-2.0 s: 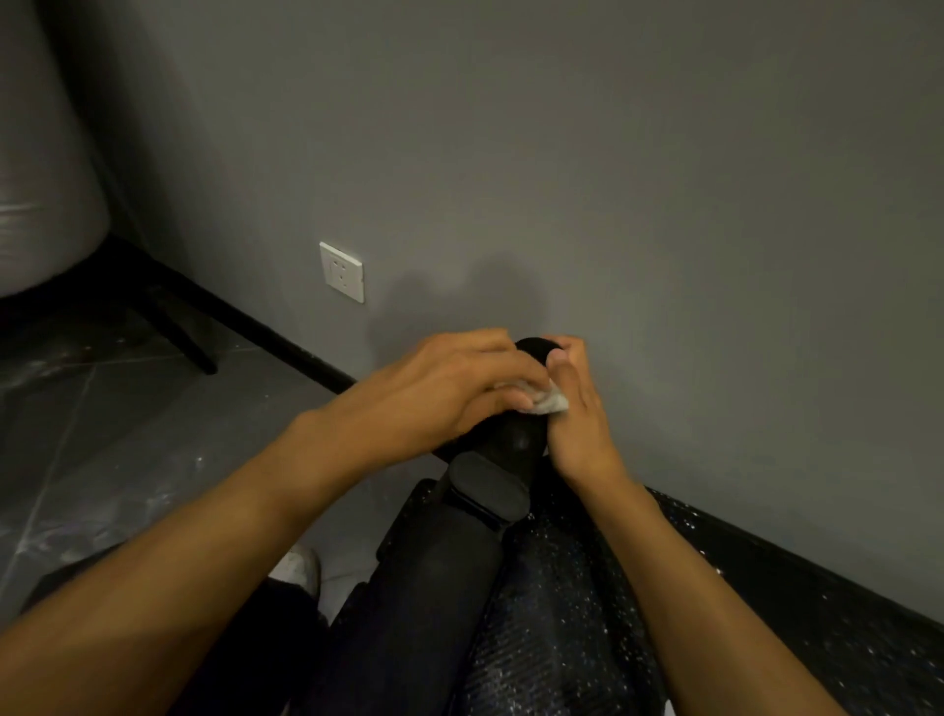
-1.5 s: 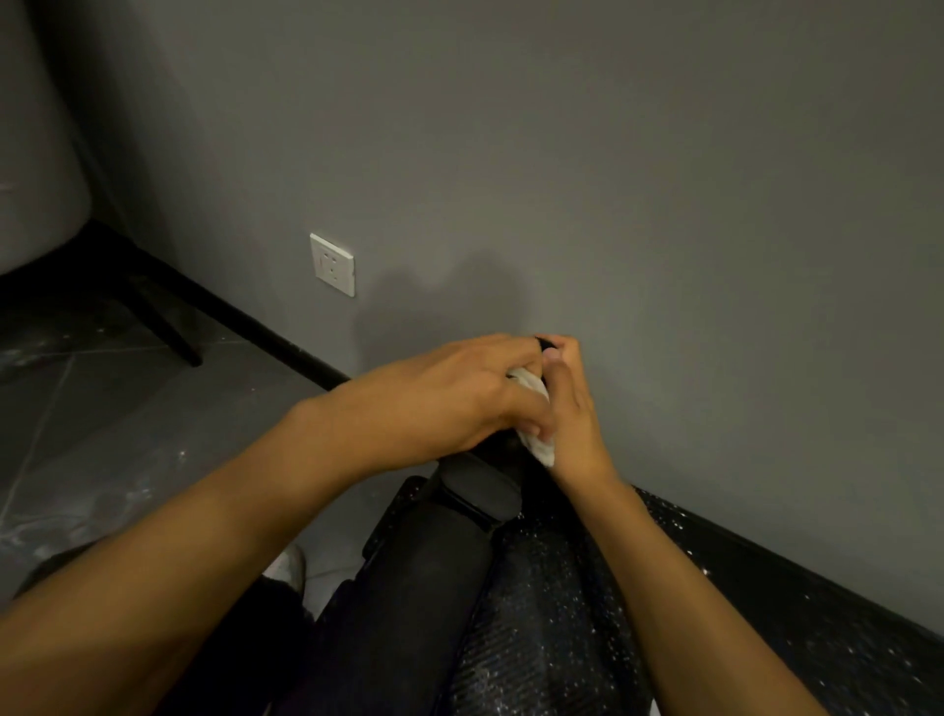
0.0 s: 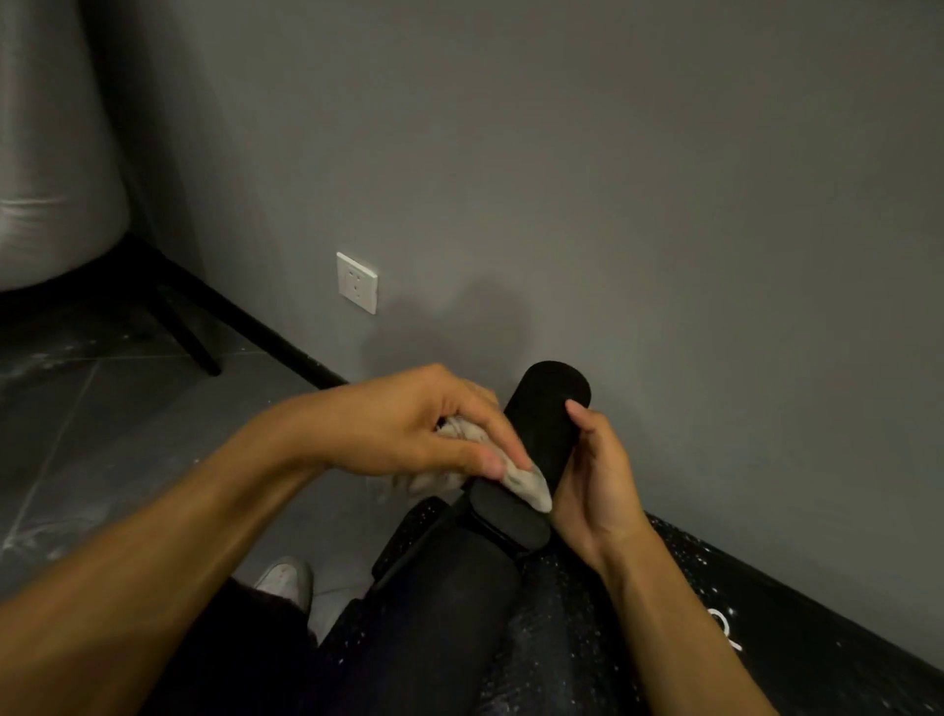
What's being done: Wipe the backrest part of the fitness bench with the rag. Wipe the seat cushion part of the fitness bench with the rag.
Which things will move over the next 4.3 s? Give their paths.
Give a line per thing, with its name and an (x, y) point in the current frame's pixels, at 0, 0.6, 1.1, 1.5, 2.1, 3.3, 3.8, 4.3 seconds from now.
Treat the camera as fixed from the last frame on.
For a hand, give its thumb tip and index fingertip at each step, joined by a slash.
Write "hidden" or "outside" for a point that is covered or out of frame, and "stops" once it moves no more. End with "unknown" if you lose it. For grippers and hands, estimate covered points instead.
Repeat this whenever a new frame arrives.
small white rag: (479, 455) (487, 459) (577, 411) (518, 434) (669, 505) (554, 507) (555, 529) outside
left hand: (499, 460)/(526, 457) (489, 456)/(518, 454) (558, 404)/(574, 408) (530, 453)/(571, 424) (547, 561)/(591, 480) (551, 558)/(578, 523) outside/(553, 637) outside/(546, 659)
right hand: (560, 405)/(527, 395) (561, 403)/(521, 398) (579, 396)/(532, 390) (617, 405)/(595, 401) (673, 518)/(668, 467) (546, 537)/(545, 513) (541, 537)/(549, 530) outside

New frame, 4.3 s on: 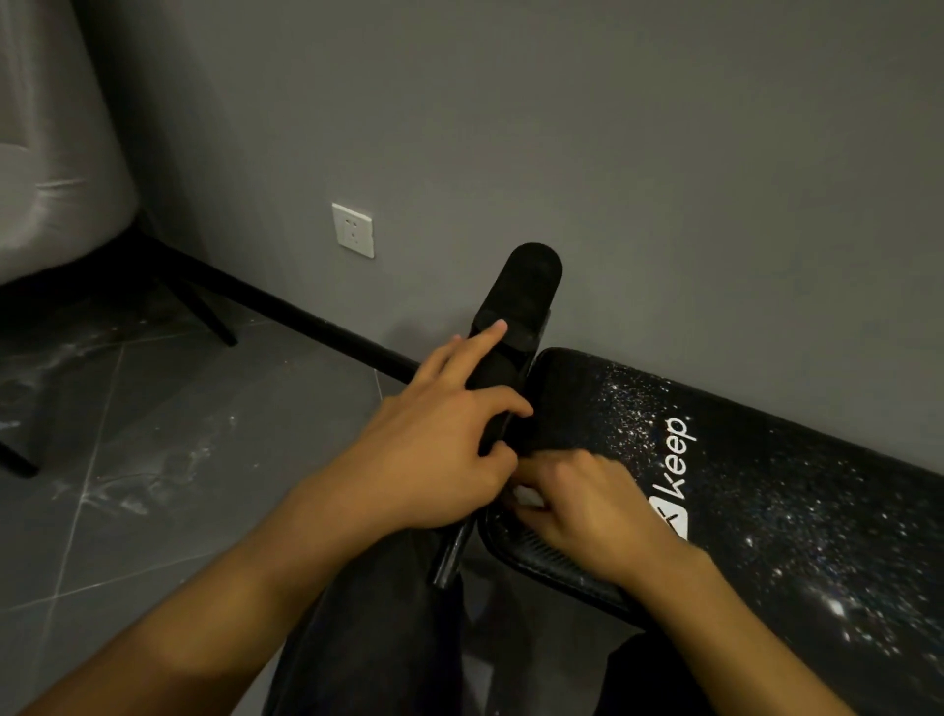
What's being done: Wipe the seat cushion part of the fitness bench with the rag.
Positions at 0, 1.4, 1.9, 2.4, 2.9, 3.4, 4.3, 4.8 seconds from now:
small white rag: (524, 496) (546, 468) (549, 488) (552, 515) (558, 490) (566, 456) (578, 420) (581, 372)
left hand: (513, 447)/(542, 410) (525, 433)/(539, 408) (527, 434)/(541, 407) (526, 437)/(527, 384) (526, 457)/(517, 405) (505, 478)/(498, 432) (564, 486)/(551, 414) (566, 492)/(567, 432)
right hand: (516, 509)/(510, 485) (537, 476)/(533, 455) (542, 490)/(540, 456) (540, 552)/(550, 511) (550, 490)/(548, 449) (566, 458)/(562, 432) (575, 425)/(571, 405) (580, 377)/(579, 359)

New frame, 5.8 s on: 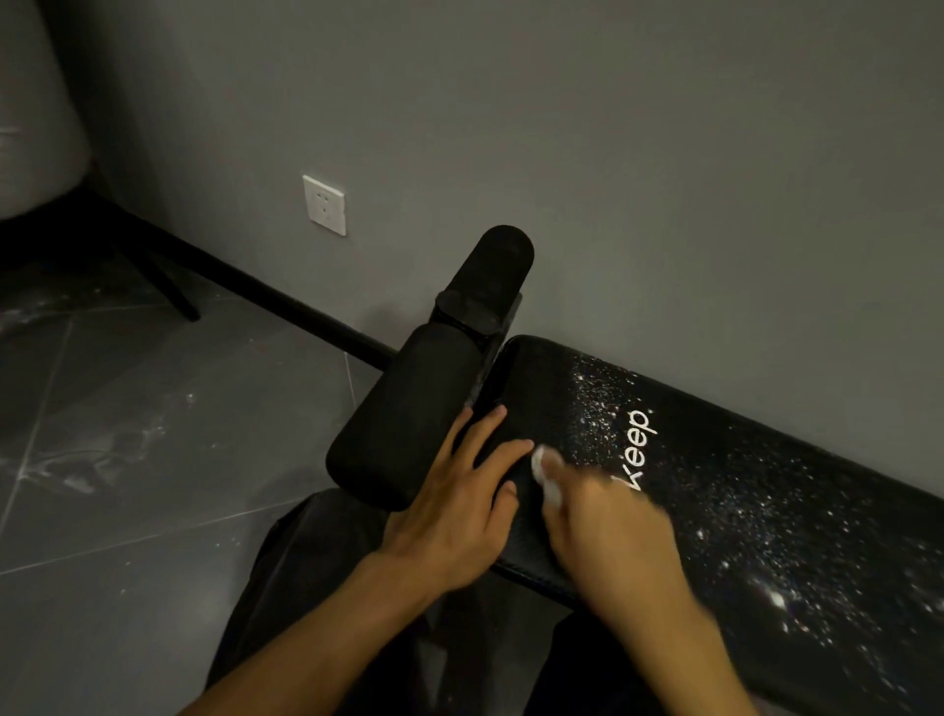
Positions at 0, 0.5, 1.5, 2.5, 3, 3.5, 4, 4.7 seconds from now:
small white rag: (544, 472) (542, 540) (557, 453) (557, 431) (560, 434) (581, 489) (565, 514) (562, 405)
left hand: (516, 477)/(536, 428) (513, 480)/(531, 431) (515, 481)/(534, 429) (516, 482)/(536, 428) (544, 458)/(545, 406) (543, 451)/(545, 405) (544, 451)/(546, 403) (533, 448)/(546, 404)
right hand: (537, 477)/(535, 450) (536, 554)/(549, 519) (567, 491)/(558, 443) (564, 462)/(560, 414) (565, 472)/(556, 429) (561, 515)/(584, 433) (571, 505)/(579, 460) (566, 414)/(568, 411)

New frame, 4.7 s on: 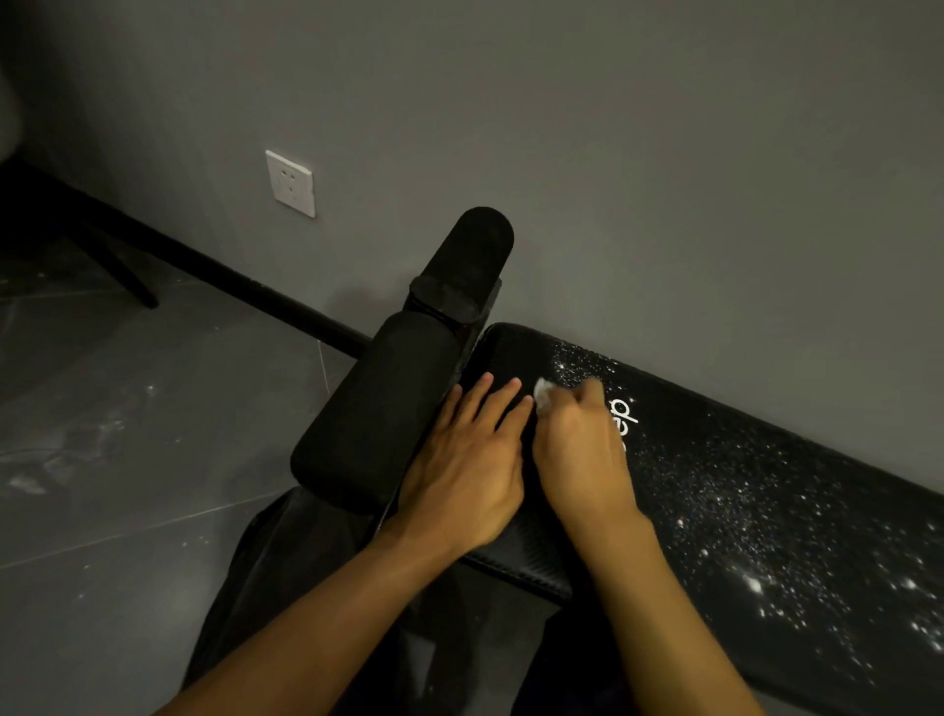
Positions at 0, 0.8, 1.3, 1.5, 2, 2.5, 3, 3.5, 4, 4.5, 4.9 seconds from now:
small white rag: (543, 396) (554, 360) (552, 349) (535, 403) (536, 528) (555, 495) (561, 438) (573, 401) (571, 371) (566, 348) (570, 351)
right hand: (547, 405)/(549, 401) (557, 375)/(559, 371) (556, 360)/(556, 355) (537, 412)/(542, 404) (518, 589)/(536, 528) (545, 528)/(557, 497) (564, 444)/(572, 425) (577, 412)/(591, 397) (570, 387)/(580, 379) (571, 364)/(585, 361) (576, 363)/(585, 360)

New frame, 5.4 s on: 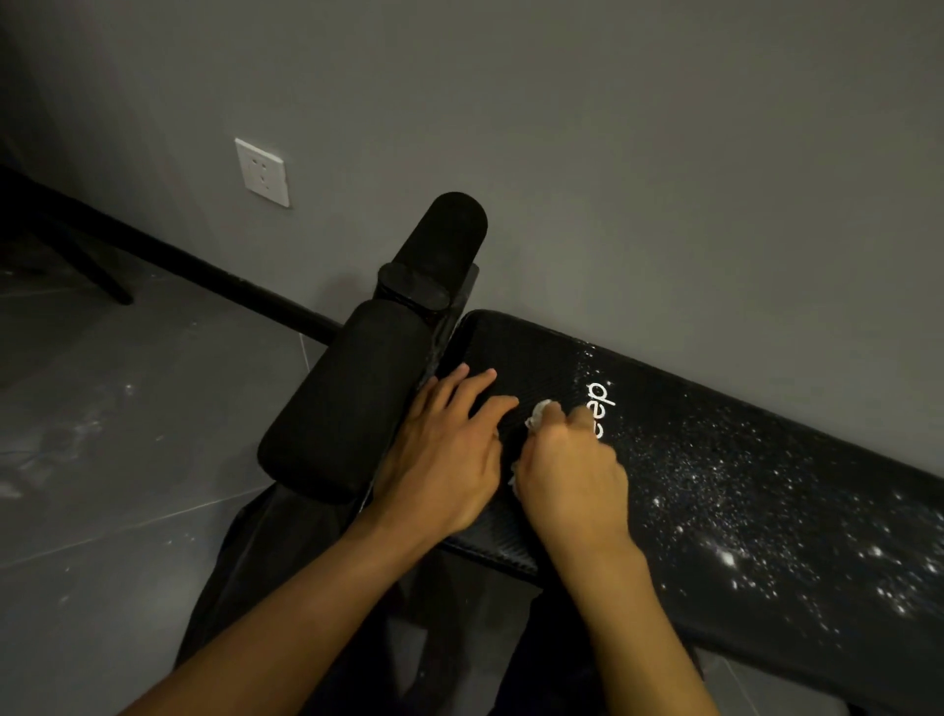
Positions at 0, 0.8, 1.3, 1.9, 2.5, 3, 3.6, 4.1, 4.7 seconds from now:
small white rag: (538, 418) (561, 449) (576, 402) (574, 394) (580, 371) (583, 346) (562, 373) (542, 500) (605, 550)
left hand: (489, 429)/(510, 393) (502, 436)/(525, 400) (543, 421)/(557, 378) (540, 420)/(555, 378) (537, 421)/(550, 379) (537, 424)/(547, 385) (531, 417)/(529, 370) (531, 415)/(540, 376) (562, 468)/(574, 418)
right hand: (529, 430)/(542, 408) (557, 456)/(567, 433) (575, 414)/(578, 404) (566, 395)/(573, 393) (584, 377)/(585, 366) (588, 353)/(591, 358) (557, 392)/(559, 370) (526, 523)/(540, 483) (591, 589)/(601, 536)

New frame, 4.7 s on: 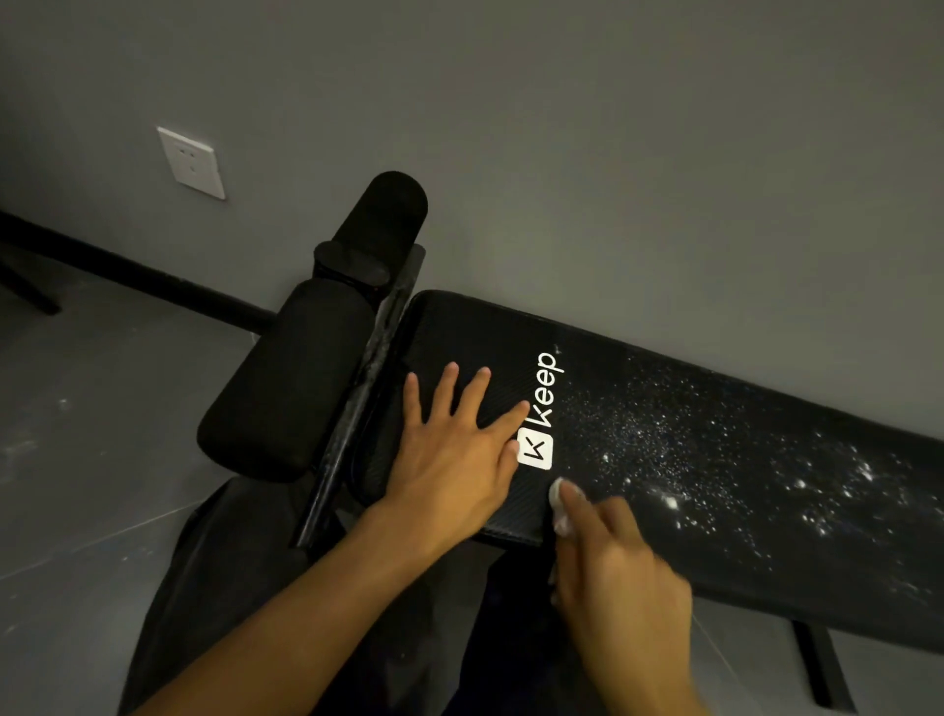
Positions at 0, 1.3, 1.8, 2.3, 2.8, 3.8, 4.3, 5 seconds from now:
small white rag: (559, 506) (540, 372) (540, 362) (514, 357) (526, 489) (581, 481) (560, 439) (574, 385)
left hand: (514, 434)/(523, 386) (512, 438)/(518, 393) (511, 436)/(518, 393) (507, 438)/(510, 407) (488, 433)/(497, 397) (543, 460)/(546, 413) (541, 456)/(539, 409) (537, 459)/(535, 411)
right hand: (547, 544)/(554, 493) (529, 392)/(538, 374) (537, 386)/(539, 360) (521, 372)/(514, 345) (518, 496)/(518, 457) (576, 486)/(579, 449) (558, 450)/(561, 418) (574, 399)/(571, 390)

